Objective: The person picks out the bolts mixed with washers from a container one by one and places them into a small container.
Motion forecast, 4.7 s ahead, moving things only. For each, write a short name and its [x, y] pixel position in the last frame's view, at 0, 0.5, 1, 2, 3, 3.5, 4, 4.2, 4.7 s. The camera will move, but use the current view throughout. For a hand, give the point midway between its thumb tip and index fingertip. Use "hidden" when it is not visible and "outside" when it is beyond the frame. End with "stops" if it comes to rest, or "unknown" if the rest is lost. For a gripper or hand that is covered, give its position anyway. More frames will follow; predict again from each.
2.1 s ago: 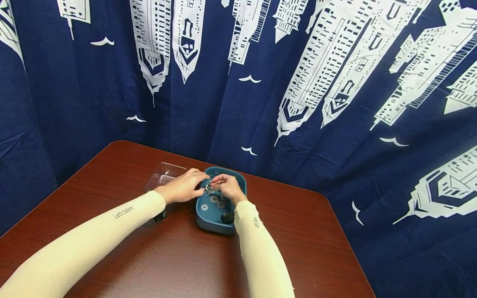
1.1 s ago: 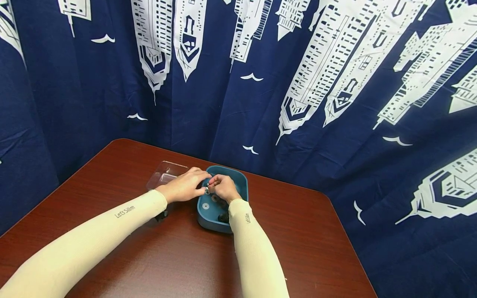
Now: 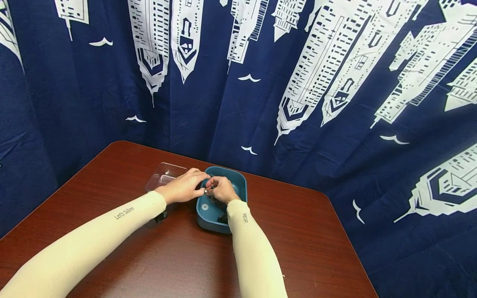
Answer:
small silver bolt: hidden hidden hidden [208, 188] [213, 180] [215, 176] [214, 170] [212, 168] [208, 165]
left hand: [212, 184] [213, 184] [213, 184] [212, 184] [213, 185] [213, 185] [212, 182] [211, 180] [199, 175]
right hand: [212, 191] [211, 190] [211, 190] [211, 187] [218, 180] [220, 175] [219, 169] [218, 167] [213, 165]

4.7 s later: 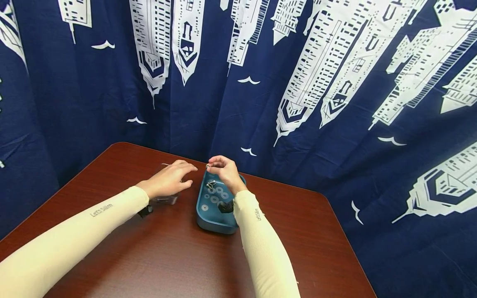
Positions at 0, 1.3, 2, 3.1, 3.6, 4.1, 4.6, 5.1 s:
small silver bolt: [208, 166] [194, 163] [186, 164] [170, 177] hidden hidden hidden hidden
left hand: [199, 175] [163, 171] [161, 174] [162, 175] [163, 175] [163, 175] stops
right hand: [213, 166] [198, 163] [190, 163] [182, 165] [191, 166] [204, 169] [215, 172] [222, 174]

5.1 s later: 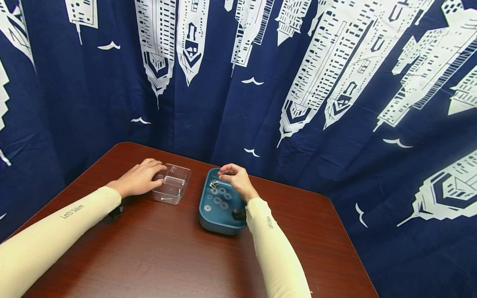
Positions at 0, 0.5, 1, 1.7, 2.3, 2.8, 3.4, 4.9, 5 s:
left hand: [170, 174] [185, 175] [199, 177] [214, 182] stops
right hand: [225, 174] [229, 176] [232, 177] [230, 177] [227, 177] [223, 177] [223, 179] [224, 184] [224, 184]

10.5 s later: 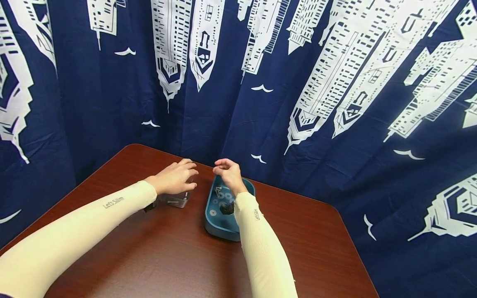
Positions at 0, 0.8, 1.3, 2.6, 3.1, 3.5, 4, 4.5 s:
small silver bolt: [214, 170] [205, 167] [199, 167] [187, 169] hidden hidden hidden hidden
left hand: [202, 180] [183, 175] [179, 175] [175, 178] [175, 178] [175, 178] [177, 177] [191, 178]
right hand: [219, 167] [210, 165] [204, 164] [192, 167] [195, 166] [199, 165] [211, 167] [222, 171]

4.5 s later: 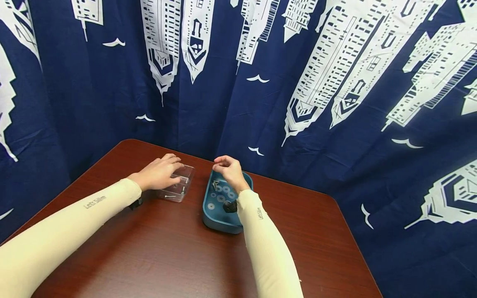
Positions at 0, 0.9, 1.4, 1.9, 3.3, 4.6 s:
left hand: [187, 172] [212, 179] [217, 183] stops
right hand: [219, 165] [226, 172] [226, 175] [226, 177] [223, 181] [224, 182]

